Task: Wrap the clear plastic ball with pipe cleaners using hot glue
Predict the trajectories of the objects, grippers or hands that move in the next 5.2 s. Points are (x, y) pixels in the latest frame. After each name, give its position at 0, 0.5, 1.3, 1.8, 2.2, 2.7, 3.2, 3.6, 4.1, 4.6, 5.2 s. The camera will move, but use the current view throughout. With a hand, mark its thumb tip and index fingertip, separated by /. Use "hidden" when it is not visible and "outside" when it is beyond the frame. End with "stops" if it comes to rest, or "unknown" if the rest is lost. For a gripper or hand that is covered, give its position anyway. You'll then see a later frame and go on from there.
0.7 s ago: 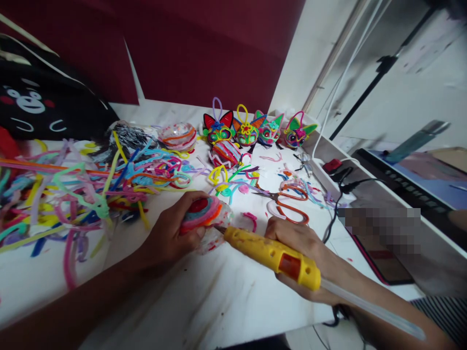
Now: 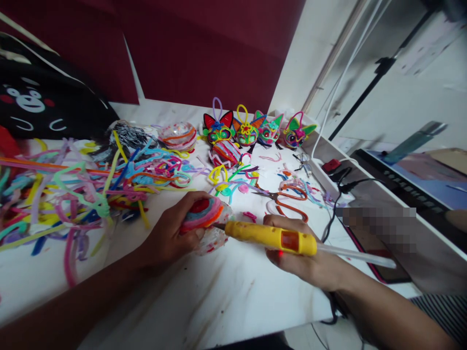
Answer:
yellow hot glue gun: (273, 238) (272, 232) (276, 230) (275, 235) (275, 236) (273, 235) (275, 235) (283, 232) (281, 238) (280, 242) (280, 245)
left hand: (203, 226)/(211, 201) (208, 227)/(211, 202) (203, 229)/(210, 202) (204, 228)/(210, 202) (204, 227)/(210, 202) (208, 227)/(211, 203) (206, 228)/(210, 204) (199, 236)/(213, 205) stops
right hand: (267, 257)/(277, 252) (270, 257)/(268, 247) (273, 254)/(278, 250) (269, 255)/(276, 253) (270, 255)/(279, 254) (268, 256)/(275, 255) (268, 257)/(276, 255) (272, 251)/(282, 250) (272, 259)/(281, 254) stops

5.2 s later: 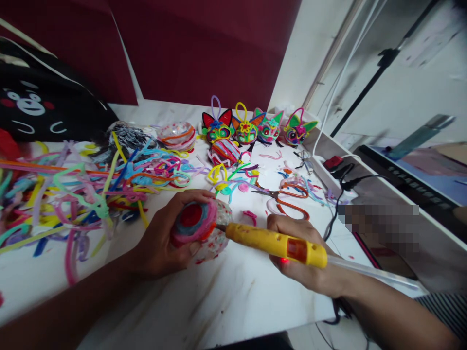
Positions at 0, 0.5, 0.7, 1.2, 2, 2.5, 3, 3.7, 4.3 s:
clear plastic ball partly wrapped in pipe cleaners: (202, 228) (203, 232) (203, 230) (192, 211) (195, 222) (198, 225) (200, 223) (202, 226) (207, 219)
yellow hot glue gun: (279, 245) (278, 230) (291, 235) (255, 252) (243, 265) stops
left hand: (198, 236)/(210, 204) (201, 239)/(211, 205) (199, 234)/(208, 202) (192, 214)/(193, 189) (194, 233)/(204, 202) (199, 238)/(207, 208) (199, 234)/(206, 203) (202, 230)/(205, 202) (198, 199)/(207, 191)
right hand: (271, 260)/(280, 255) (270, 258)/(280, 249) (277, 250)/(286, 247) (261, 264)/(258, 246) (204, 232)/(227, 207) (204, 242)/(228, 206) (207, 230)/(227, 204) (214, 236)/(229, 203) (219, 234)/(237, 199)

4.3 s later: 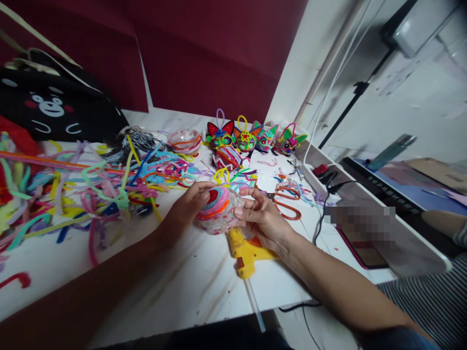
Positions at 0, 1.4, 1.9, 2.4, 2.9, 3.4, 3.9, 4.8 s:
clear plastic ball partly wrapped in pipe cleaners: (217, 210) (199, 189) (197, 188) (194, 187) (205, 194) (208, 199) (210, 202) (211, 203)
yellow hot glue gun: (246, 254) (246, 254) (246, 254) (246, 254) (243, 253) (259, 241) stops
left hand: (211, 193)/(215, 189) (203, 192)/(192, 170) unknown

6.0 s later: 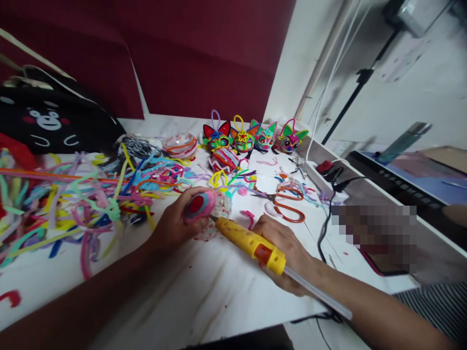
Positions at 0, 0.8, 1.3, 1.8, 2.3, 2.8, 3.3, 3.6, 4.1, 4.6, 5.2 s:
yellow hot glue gun: (252, 245) (261, 236) (260, 241) (262, 238) (259, 247) (263, 243) (263, 242) (261, 246) (261, 251) (260, 255) (266, 245)
right hand: (256, 252)/(252, 248) (261, 242)/(260, 242) (259, 246)/(259, 245) (260, 245)/(261, 244) (261, 252)/(261, 250) (260, 251)/(260, 249) (262, 249)/(263, 248) (261, 253)/(261, 250) (261, 256)/(261, 256) (262, 260)/(261, 259) (264, 250)/(265, 249)

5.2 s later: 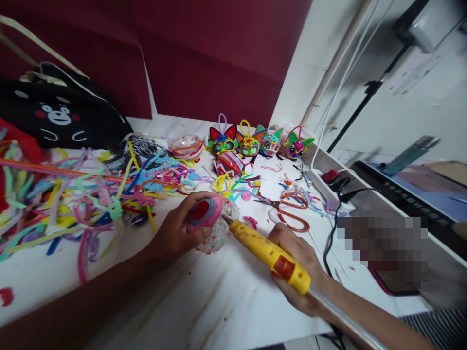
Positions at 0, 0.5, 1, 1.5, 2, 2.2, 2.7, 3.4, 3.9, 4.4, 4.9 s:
yellow hot glue gun: (271, 256) (274, 247) (275, 250) (276, 249) (273, 262) (270, 266) (273, 263) (276, 253) (277, 248) (276, 249) (272, 261)
right hand: (270, 260)/(271, 259) (273, 253)/(273, 255) (276, 256)/(277, 259) (276, 254)/(278, 257) (274, 268)/(273, 267) (275, 278)/(271, 273) (270, 269)/(270, 266) (272, 260)/(274, 259) (275, 256)/(276, 255) (275, 257)/(276, 256) (276, 270)/(275, 266)

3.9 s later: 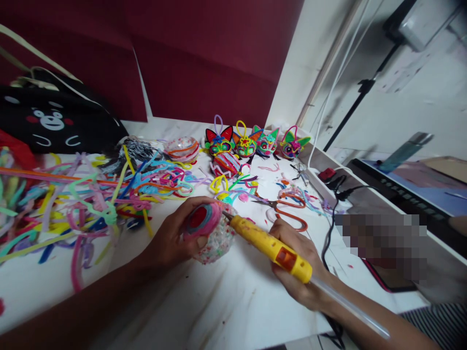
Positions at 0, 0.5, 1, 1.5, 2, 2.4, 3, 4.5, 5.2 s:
clear plastic ball partly wrapped in pipe cleaners: (209, 228) (207, 228) (208, 225) (209, 225) (191, 202) (188, 200) (191, 207) (183, 213) (186, 215)
yellow hot glue gun: (274, 249) (273, 250) (269, 262) (265, 272) (261, 260) (233, 276) stops
short pink pipe cleaner: (250, 220) (250, 220) (250, 220) (250, 220) (250, 220) (250, 220) (246, 228) (262, 223) (253, 235)
left hand: (210, 234)/(213, 205) (209, 234)/(213, 205) (208, 233)/(213, 204) (206, 231)/(212, 205) (190, 201)/(187, 181) (188, 200)/(184, 180) (194, 207)/(192, 184) (188, 218)/(186, 191) (240, 231)/(237, 240)
right hand: (272, 257)/(273, 256) (272, 258)/(273, 257) (273, 271)/(272, 268) (270, 280)/(270, 277) (263, 265)/(257, 257) (253, 274)/(240, 255) (255, 236)/(249, 241) (249, 218)/(250, 225) (248, 234)/(243, 241)

